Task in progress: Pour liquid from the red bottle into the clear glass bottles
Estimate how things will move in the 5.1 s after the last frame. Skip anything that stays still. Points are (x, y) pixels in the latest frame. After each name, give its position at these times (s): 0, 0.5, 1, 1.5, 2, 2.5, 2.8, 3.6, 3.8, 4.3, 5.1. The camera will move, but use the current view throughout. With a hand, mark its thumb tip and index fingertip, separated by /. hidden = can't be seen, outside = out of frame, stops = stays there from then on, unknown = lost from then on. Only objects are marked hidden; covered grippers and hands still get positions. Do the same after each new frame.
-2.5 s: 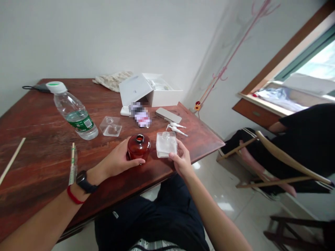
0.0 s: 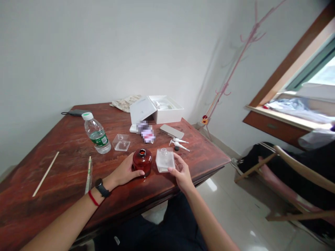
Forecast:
large square clear glass bottle: (165, 160) (172, 157) (168, 156) (165, 158) (165, 157) (164, 155) (165, 156) (165, 152) (167, 152) (162, 151) (162, 149)
left hand: (146, 173)/(147, 157) (140, 181)/(146, 159) (142, 174)/(143, 154) (147, 177)/(144, 153) (147, 171)/(145, 150) (146, 169)/(146, 151) (146, 174)/(143, 151) (148, 178)/(144, 151) stops
right hand: (166, 168)/(169, 153) (176, 163)/(173, 151) (174, 163)/(168, 147) (172, 167)/(166, 149) (171, 166)/(166, 148) (169, 164)/(163, 146) (170, 165)/(166, 145) (167, 161)/(161, 142) (170, 162)/(164, 140) (166, 162)/(156, 140) (169, 159)/(153, 139)

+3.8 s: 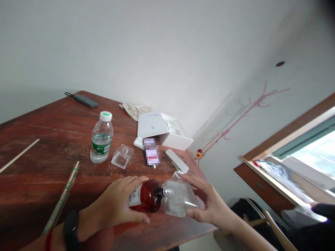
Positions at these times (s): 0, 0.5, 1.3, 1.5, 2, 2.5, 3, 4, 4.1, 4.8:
right hand: (185, 215)/(179, 177) (184, 217)/(176, 178) (187, 212)/(173, 176) (186, 211)/(173, 176) (187, 213)/(174, 176) (187, 213)/(174, 177) (186, 211)/(172, 175) (185, 207)/(171, 174) stops

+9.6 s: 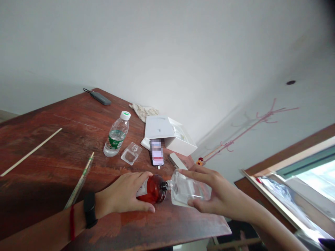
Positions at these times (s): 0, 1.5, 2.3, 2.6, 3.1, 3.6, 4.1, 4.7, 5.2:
large square clear glass bottle: (188, 189) (188, 187) (187, 186) (187, 185) (188, 185) (187, 185) (187, 186) (185, 184) (183, 184)
right hand: (189, 205)/(176, 172) (188, 205)/(172, 171) (188, 202)/(171, 171) (187, 204)/(171, 171) (189, 202)/(172, 171) (189, 200)/(172, 170) (190, 200)/(171, 171) (189, 199)/(169, 172) (189, 197)/(166, 172)

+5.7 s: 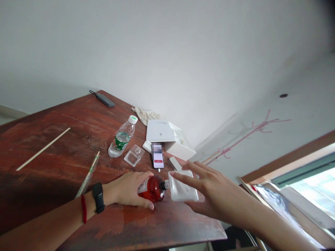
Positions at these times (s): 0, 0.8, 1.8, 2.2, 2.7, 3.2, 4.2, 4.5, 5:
red bottle: (152, 189) (151, 189) (151, 190) (152, 189) (151, 187) (151, 185) (144, 185) (142, 185) (140, 188)
large square clear glass bottle: (184, 186) (183, 188) (181, 188) (184, 187) (181, 192) (179, 181) (168, 162) (163, 167) (159, 169)
right hand: (192, 197)/(167, 175) (191, 202)/(167, 179) (186, 199)/(166, 179) (188, 200)/(169, 176) (183, 208)/(179, 174) (180, 190)/(177, 170) (161, 171)/(166, 157) (153, 180)/(159, 161) (150, 184)/(156, 166)

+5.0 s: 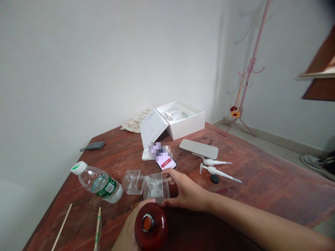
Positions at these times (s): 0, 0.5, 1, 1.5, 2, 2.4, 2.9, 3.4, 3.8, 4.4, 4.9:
left hand: (152, 238)/(153, 204) outside/(156, 205) outside/(151, 200) (130, 202)/(142, 197) (144, 200)/(144, 211) (142, 196)/(143, 210) (131, 194)/(137, 209) (133, 197)/(138, 212) (134, 197)/(139, 213) (137, 195)/(143, 210) (139, 193)/(145, 209)
right hand: (163, 210)/(160, 180) (164, 209)/(160, 178) (170, 201)/(162, 174) (174, 209)/(160, 171) (171, 179)/(166, 166) (168, 185)/(169, 180) (167, 184)/(177, 185) (167, 182)/(176, 188) (166, 185)/(174, 190) (169, 185)/(174, 189) (169, 185)/(173, 189)

